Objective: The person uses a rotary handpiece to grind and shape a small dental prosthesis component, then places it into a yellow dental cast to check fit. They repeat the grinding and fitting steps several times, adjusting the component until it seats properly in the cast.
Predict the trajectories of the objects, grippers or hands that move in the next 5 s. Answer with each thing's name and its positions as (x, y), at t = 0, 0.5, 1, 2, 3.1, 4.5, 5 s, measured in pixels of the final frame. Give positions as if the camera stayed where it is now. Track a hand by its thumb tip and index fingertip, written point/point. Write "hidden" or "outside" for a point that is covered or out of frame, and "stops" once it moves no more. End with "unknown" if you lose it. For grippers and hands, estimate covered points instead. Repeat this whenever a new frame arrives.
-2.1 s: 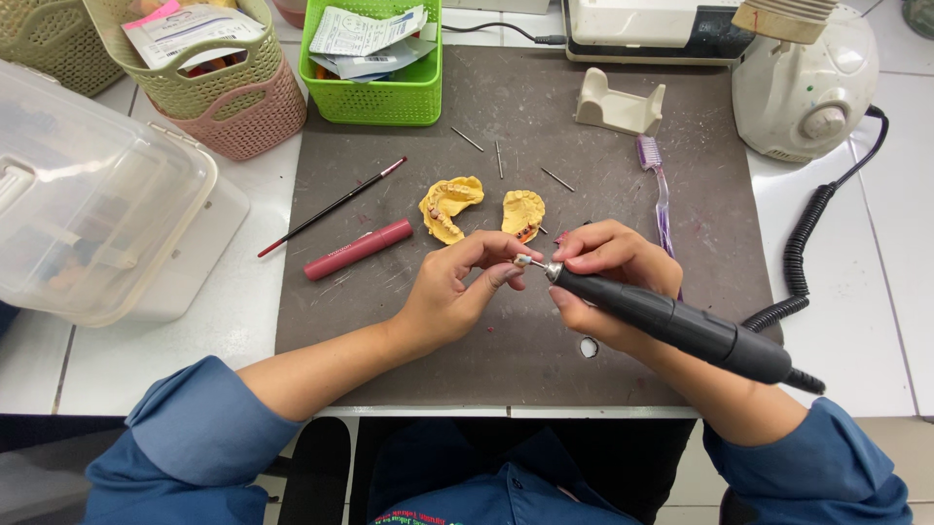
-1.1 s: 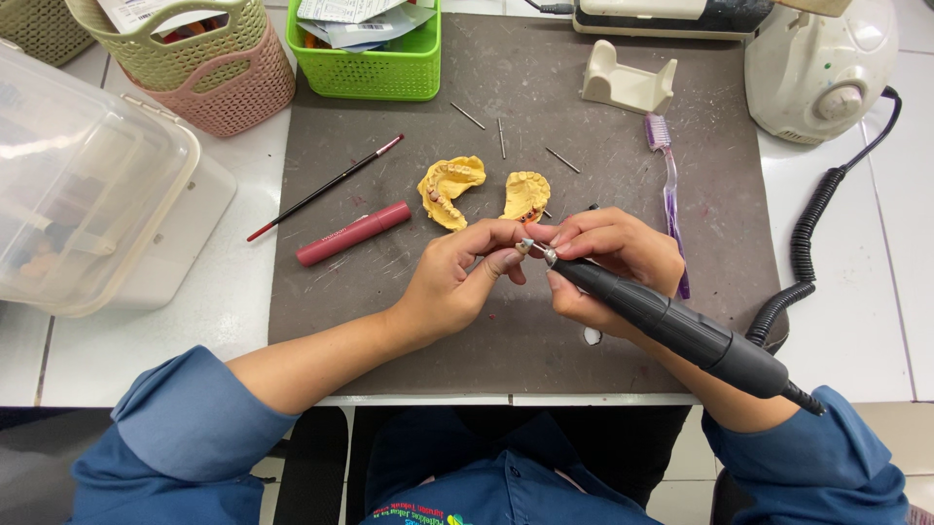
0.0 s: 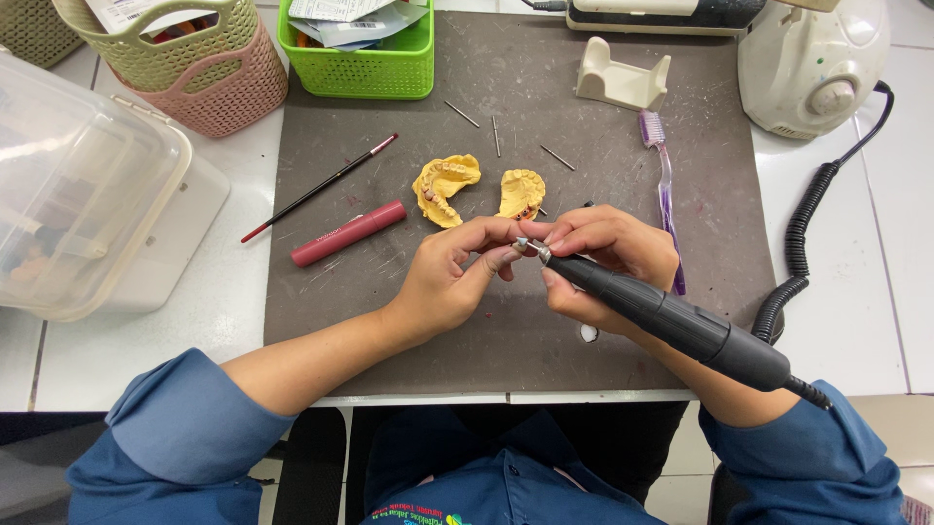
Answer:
black rotary handpiece: (665, 318) (667, 316) (670, 311) (665, 335) (666, 339) (662, 338) (658, 338)
left hand: (511, 252)/(525, 238) (512, 253)/(527, 236) (511, 253)/(525, 238) (511, 258)/(518, 240) (516, 262)/(520, 244) (513, 256)/(510, 243) (513, 257)/(507, 245)
right hand: (546, 274)/(557, 251) (545, 273)/(555, 248) (548, 272)/(558, 246) (546, 281)/(567, 264) stops

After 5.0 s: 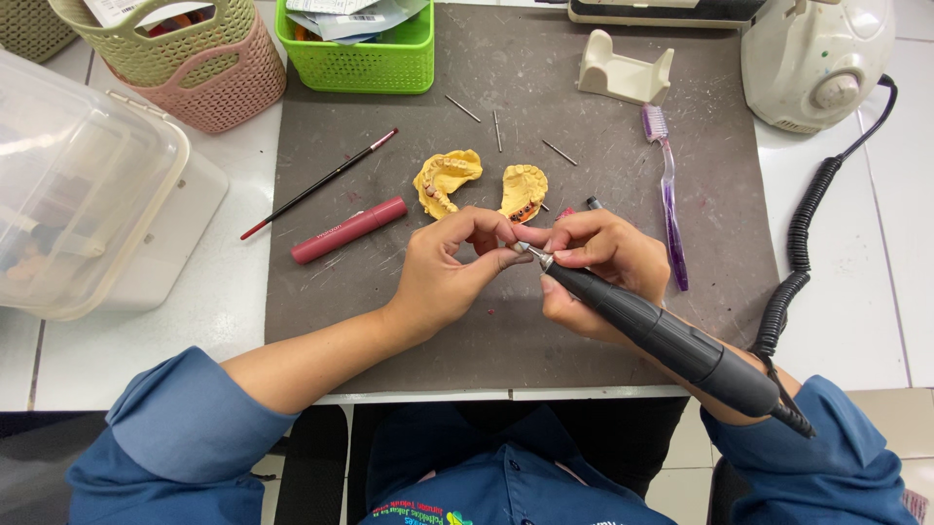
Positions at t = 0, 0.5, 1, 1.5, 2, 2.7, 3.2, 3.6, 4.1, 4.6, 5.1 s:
black rotary handpiece: (660, 334) (655, 342) (661, 333) (657, 333) (665, 312) stops
small tooth-coloured dental prosthesis: (520, 248) (517, 252) (519, 245) (520, 243) (520, 235) stops
left hand: (514, 253)/(508, 241) (514, 254)/(506, 243) (516, 254)/(507, 241) (517, 254)/(507, 241) (513, 246)/(514, 230) (508, 238)/(516, 223) stops
right hand: (545, 279)/(570, 261) (542, 279)/(566, 261) (546, 278)/(571, 259) (547, 273)/(569, 253) (551, 267)/(571, 244) (546, 260)/(564, 236) (544, 262)/(559, 239) (541, 264)/(557, 241) (549, 259)/(568, 237) (544, 268)/(562, 247) (544, 265)/(562, 244)

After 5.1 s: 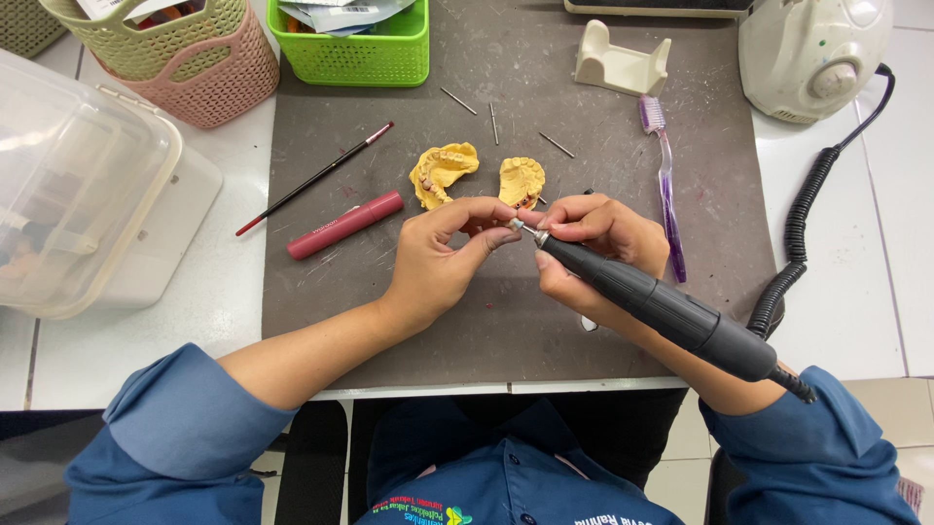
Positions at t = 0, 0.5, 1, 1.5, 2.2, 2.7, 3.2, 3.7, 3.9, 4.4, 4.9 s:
black rotary handpiece: (658, 305) (693, 277) (700, 255) (668, 273) (696, 161) (649, 45) (633, 45) (625, 46) stops
small tooth-coloured dental prosthesis: (515, 223) (519, 235) (508, 210) (509, 208) (508, 214) (509, 209) (511, 205) (512, 200) (488, 194) (479, 182) (470, 186)
left hand: (510, 235)/(512, 215) (511, 243)/(514, 227) (497, 216)/(509, 183) (496, 206)/(502, 194) (511, 222)/(525, 213) (540, 254)/(523, 269) (498, 188)/(505, 215) (509, 207)/(504, 213) (497, 197)/(490, 194) (473, 194)/(485, 167) (473, 205)/(474, 170)
right hand: (542, 259)/(559, 238) (581, 220)/(606, 205) (592, 201)/(617, 184) (555, 237)/(575, 217) (644, 126)/(617, 164) outside/(573, 48) outside/(568, 45) (802, 78)/(828, 88) (813, 81)/(828, 68) (762, 8)/outside (774, 27)/outside

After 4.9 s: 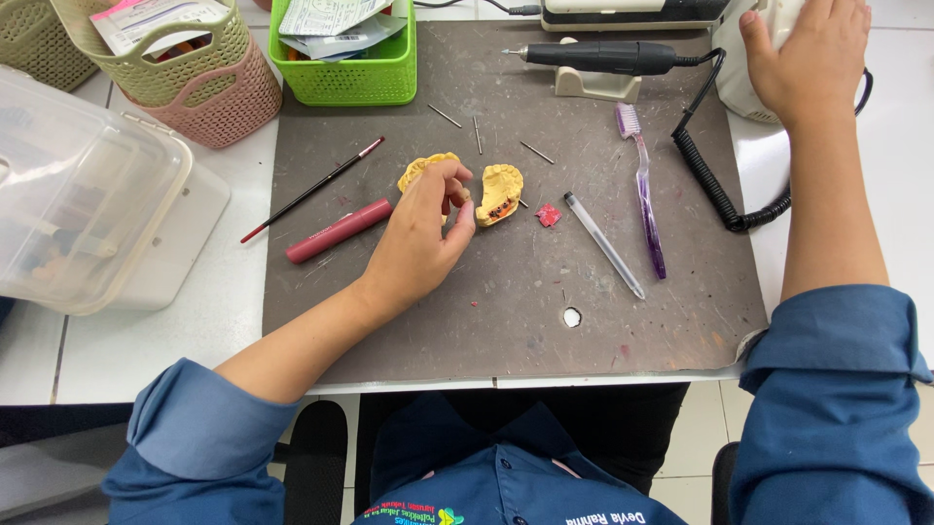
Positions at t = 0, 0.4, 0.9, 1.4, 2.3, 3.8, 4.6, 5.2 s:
small tooth-coloured dental prosthesis: (463, 194) hidden hidden hidden hidden hidden (503, 210) (502, 214)
left hand: (466, 212)/(465, 179) (470, 213)/(477, 192) (482, 246)/(497, 218) (484, 261)/(499, 235) (479, 274)/(495, 243) (483, 239)/(490, 213) (494, 219)/(491, 209) (500, 224)/(500, 205)
right hand: (757, 34)/outside outside outside outside outside (844, 78)/(848, 94) (874, 86)/(858, 85) (849, 92)/(835, 91)

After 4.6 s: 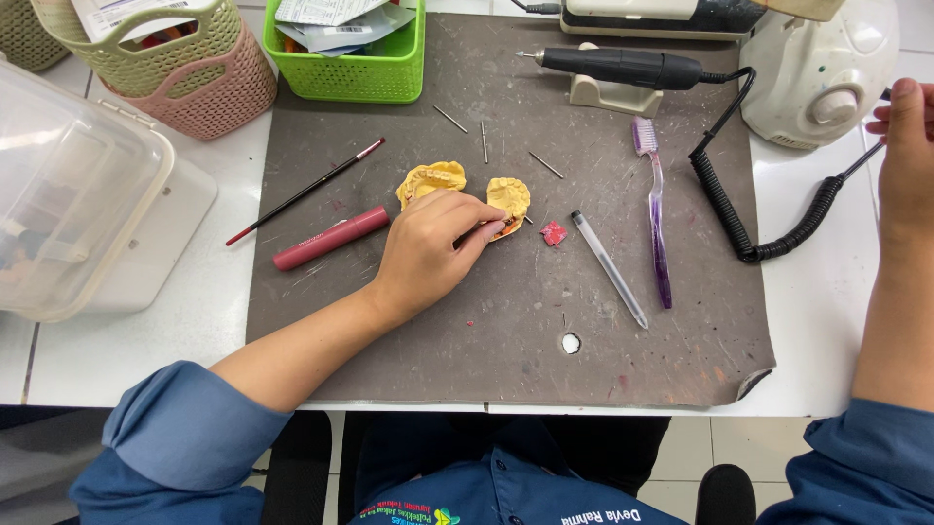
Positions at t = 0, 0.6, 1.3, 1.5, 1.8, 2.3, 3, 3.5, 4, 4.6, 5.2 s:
small tooth-coloured dental prosthesis: (505, 220) (504, 225) (510, 229) (509, 229) (507, 229) (520, 247) (539, 275) stops
smaller yellow dental cast: (506, 204) (506, 204) (506, 204) (506, 204) (506, 204) (512, 195) (541, 274) stops
left hand: (496, 229)/(493, 218) (501, 234)/(502, 216) (499, 245)/(504, 231) (494, 246)/(503, 229) (495, 241)/(500, 226) (490, 234)/(503, 207) (522, 307)/(530, 268) (522, 315)/(534, 280) (523, 314)/(533, 279) (524, 316)/(532, 279) (525, 311)/(529, 269)
right hand: (900, 111)/(883, 107) (874, 114)/(859, 112) (865, 117)/(851, 112) (863, 119)/(850, 116) (862, 121)/(848, 116) (858, 128)/(851, 117) (553, 299)/(551, 260) (554, 307)/(555, 272) (553, 304)/(559, 269) stops

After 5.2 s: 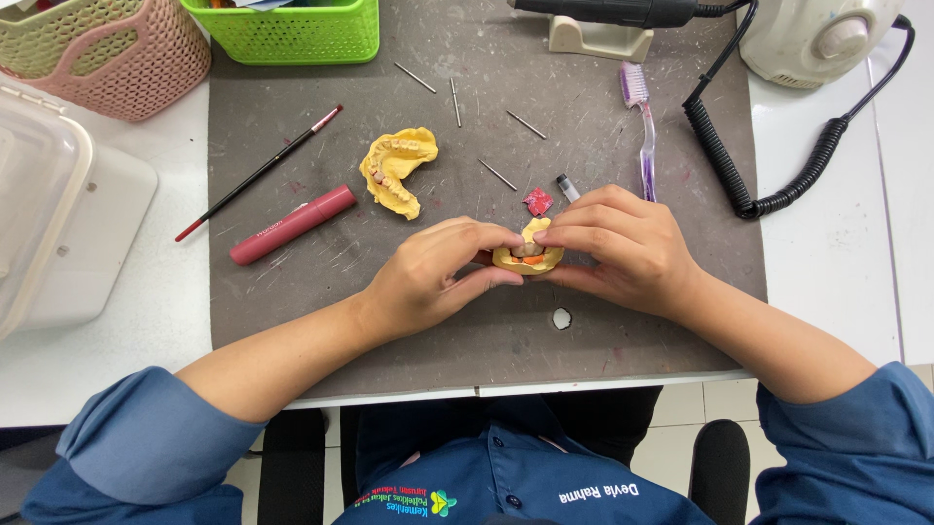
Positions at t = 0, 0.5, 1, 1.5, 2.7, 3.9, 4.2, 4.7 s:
small tooth-coloured dental prosthesis: (528, 248) (530, 249) (531, 251) (532, 247) (487, 239) (515, 213) stops
smaller yellow dental cast: (530, 249) (531, 249) (532, 248) (534, 248) (495, 217) (518, 189) stops
left hand: (513, 285)/(515, 241) (514, 287)/(517, 247) (511, 287)/(518, 248) (514, 284)/(527, 241) (488, 256)/(486, 232) (519, 224)/(506, 212) stops
right hand: (544, 273)/(548, 234) (544, 272)/(548, 235) (542, 270)/(550, 234) (541, 268)/(551, 227) (547, 203)/(540, 186) (546, 198)/(558, 194) (545, 205)/(557, 200) (545, 212)/(549, 197)

